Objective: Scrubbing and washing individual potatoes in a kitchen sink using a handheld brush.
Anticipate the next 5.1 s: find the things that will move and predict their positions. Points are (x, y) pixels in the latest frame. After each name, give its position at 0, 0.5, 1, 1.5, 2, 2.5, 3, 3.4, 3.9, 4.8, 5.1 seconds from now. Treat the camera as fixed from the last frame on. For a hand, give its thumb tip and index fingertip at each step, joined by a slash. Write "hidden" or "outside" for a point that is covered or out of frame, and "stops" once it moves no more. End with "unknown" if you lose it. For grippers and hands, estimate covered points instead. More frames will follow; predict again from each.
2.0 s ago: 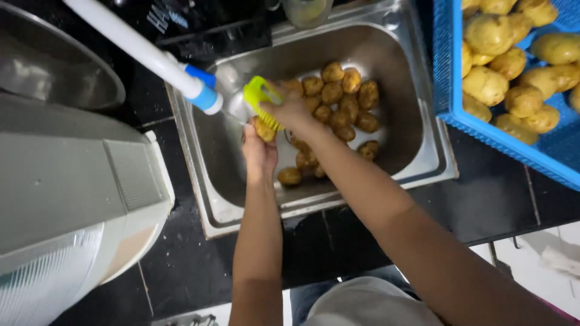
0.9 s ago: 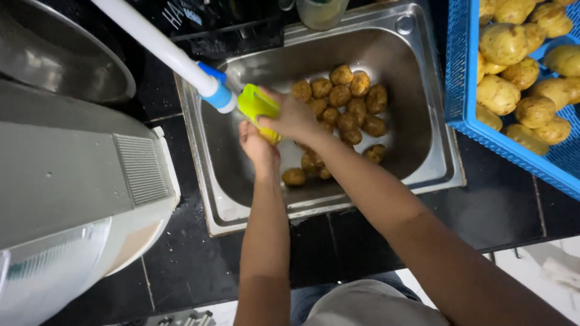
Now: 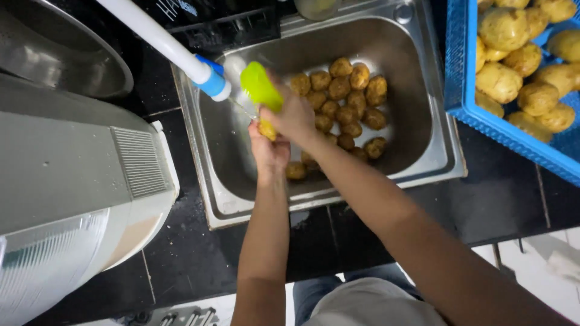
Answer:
lime-green scrub brush: (260, 88) (266, 73) (263, 104) (255, 105) (269, 123) (305, 139) (283, 127) (275, 119) (282, 130) (273, 126) (272, 139)
small round potato: (267, 129) (261, 119) (261, 126) (260, 133) (256, 133) (252, 133) (253, 128) (254, 123) (252, 123) (248, 125) (247, 126)
left hand: (254, 114)/(268, 107) (247, 101)/(254, 103) (259, 118)/(265, 116) (250, 123)/(252, 125) (260, 121)/(263, 121) (235, 124)/(237, 127) (254, 113)/(264, 109) (243, 119)/(249, 109) (234, 117)/(253, 111) (241, 116)/(241, 103) (210, 130)/(223, 113)
right hand: (256, 107)/(266, 78) (262, 79)/(270, 56) (260, 125)/(269, 86) (252, 125)/(255, 85) (270, 145)/(272, 105) (301, 150)/(310, 124) (287, 141)/(292, 106) (277, 140)/(279, 105) (280, 152)/(292, 113) (275, 151)/(281, 111) (279, 164)/(277, 123)

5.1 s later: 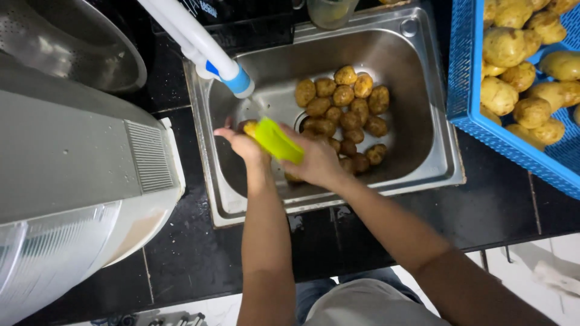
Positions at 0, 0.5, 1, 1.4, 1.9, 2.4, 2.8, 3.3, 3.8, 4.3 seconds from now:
lime-green scrub brush: (277, 141) (296, 131) (276, 130) (264, 113) (291, 109) (271, 135) (318, 123) (262, 125) (340, 142) (345, 138)
small round potato: (251, 129) (257, 124) (263, 121) (267, 119) (273, 117) (264, 119) (276, 109) (285, 127) (293, 144) (548, 127)
left hand: (215, 131)/(228, 115) (230, 115)/(251, 111) (239, 125)/(254, 110) (243, 124)/(257, 112) (257, 108)/(265, 99) (254, 114)/(258, 106) (258, 100)/(276, 103) (258, 98)/(273, 101) (306, 149)/(288, 130) (544, 47)/(528, 33)
right hand: (283, 165)/(282, 126) (296, 153)/(306, 115) (277, 154)/(280, 115) (261, 135)/(271, 98) (288, 107)/(296, 90) (267, 139)/(279, 116) (316, 124)/(332, 107) (251, 147)/(275, 123) (329, 163)/(350, 144) (353, 151)/(370, 130)

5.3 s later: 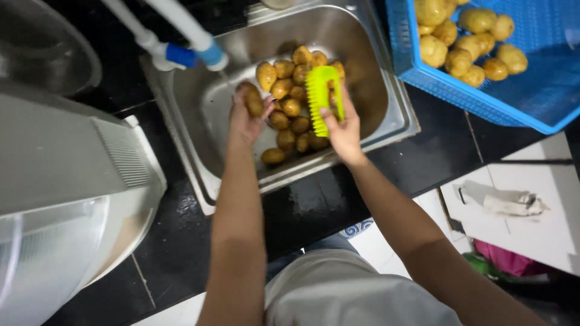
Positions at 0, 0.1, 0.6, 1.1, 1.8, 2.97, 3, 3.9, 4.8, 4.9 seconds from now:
lime-green scrub brush: (324, 99) (288, 101) (247, 110) (247, 107) (242, 110) (256, 80) (259, 78) (238, 91) (240, 86) (253, 113)
oblong potato: (253, 100) (240, 100) hidden hidden hidden (259, 106) (258, 105) (249, 114) (254, 114) (247, 104)
left hand: (235, 92)/(253, 93) (221, 86)/(239, 91) (236, 95)/(247, 94) (244, 97)/(253, 94) (237, 104)/(244, 96) (242, 94)/(255, 94) (242, 93)/(255, 94) (228, 89)/(238, 91) (232, 93)/(243, 90) (235, 95)/(245, 96)
right hand: (323, 107)/(340, 83) (289, 113)/(303, 78) (247, 130)/(254, 98) (247, 126)/(250, 91) (243, 131)/(247, 100) (252, 78)/(257, 61) (254, 70)/(258, 61) (245, 97)/(244, 68) (238, 98)/(242, 64) (252, 134)/(260, 97)

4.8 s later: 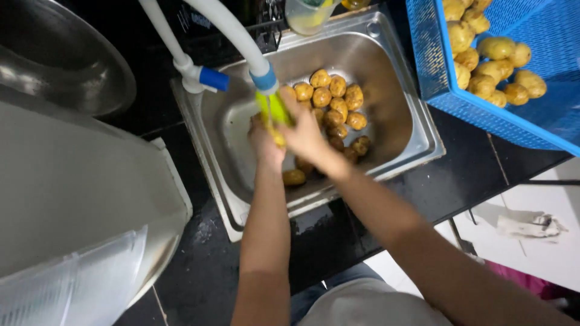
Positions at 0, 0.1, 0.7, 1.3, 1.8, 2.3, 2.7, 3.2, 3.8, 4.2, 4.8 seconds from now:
lime-green scrub brush: (273, 109) (285, 135) (278, 89) (272, 101) (267, 126) (284, 122) (295, 107) (274, 121) (327, 116) (271, 86) (283, 107)
oblong potato: (275, 135) (267, 125) (282, 125) (273, 127) (247, 112) (270, 114) (263, 119) (269, 117) (277, 114) (279, 123) (279, 125)
left hand: (255, 115)/(265, 111) (256, 116)/(265, 117) (268, 105)/(280, 106) (258, 105)/(268, 106) (239, 108)/(250, 102) (262, 106)/(274, 104) (237, 109)/(250, 102) (249, 102)/(262, 99) (256, 96)/(265, 95) (263, 101)/(276, 102) (267, 105)/(276, 103)
right hand: (271, 121)/(275, 87) (283, 156)/(292, 119) (273, 95)/(278, 79) (268, 115)/(278, 83) (270, 147)/(274, 108) (281, 138)/(291, 101) (303, 108)/(307, 82) (276, 125)/(276, 108) (332, 117)/(336, 97) (265, 103)/(277, 70) (281, 122)/(286, 86)

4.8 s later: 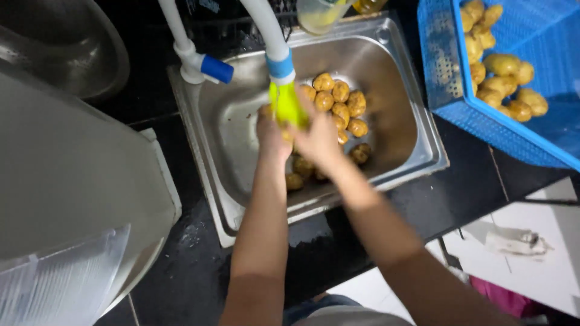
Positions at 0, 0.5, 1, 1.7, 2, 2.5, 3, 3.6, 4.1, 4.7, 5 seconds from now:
lime-green scrub brush: (288, 105) (281, 91) (297, 102) (284, 93) (308, 108) (284, 118) (314, 119) (292, 97) (298, 116) (297, 101) (310, 109)
oblong potato: (279, 126) (287, 126) (282, 117) (270, 107) (269, 116) (275, 113) (282, 111) (288, 120) (281, 125) (287, 121) (290, 120)
left hand: (268, 104)/(277, 103) (271, 107)/(287, 105) (264, 90)/(274, 96) (259, 103)/(268, 105) (248, 99)/(259, 96) (266, 102)/(276, 103) (263, 97)/(272, 97) (276, 105)/(276, 119) (278, 98)/(289, 104) (276, 104)/(269, 100) (279, 91)/(276, 97)
right hand: (285, 121)/(294, 83) (285, 105)/(292, 77) (297, 86)/(295, 96) (287, 93)/(295, 63) (312, 113)/(326, 80) (284, 143)/(297, 103) (313, 138)/(330, 98) (294, 94)/(301, 63) (291, 139)/(311, 99) (299, 111)/(307, 67) (314, 113)/(325, 88)

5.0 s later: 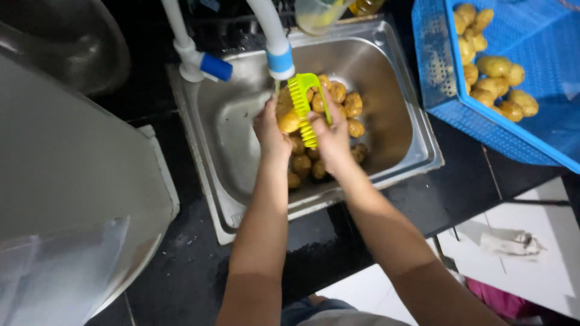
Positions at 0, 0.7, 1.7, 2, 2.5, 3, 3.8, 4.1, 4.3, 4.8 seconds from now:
lime-green scrub brush: (308, 108) (289, 100) (296, 127) (292, 98) (313, 95) (291, 113) (299, 120) (287, 106) (300, 130) (317, 119)
oblong potato: (288, 120) (286, 132) hidden hidden (266, 111) (270, 112) (278, 115) (264, 106) (268, 106) (278, 110)
left hand: (277, 91)/(274, 97) (273, 102)/(267, 99) (267, 96)/(275, 99) (268, 92)/(274, 93) (246, 91)/(260, 91) (259, 98)/(268, 99) (262, 90)/(274, 84) (251, 91)/(275, 88) (249, 92)/(269, 90) (264, 89)/(279, 85)
right hand: (312, 112)/(323, 88) (288, 113)/(296, 79) (290, 150)/(304, 113) (290, 111)/(301, 75) (324, 88)/(328, 74) (288, 126)/(302, 87) (288, 95)/(296, 69) (290, 115)/(298, 82) (301, 152)/(313, 111) (322, 129)/(332, 98)

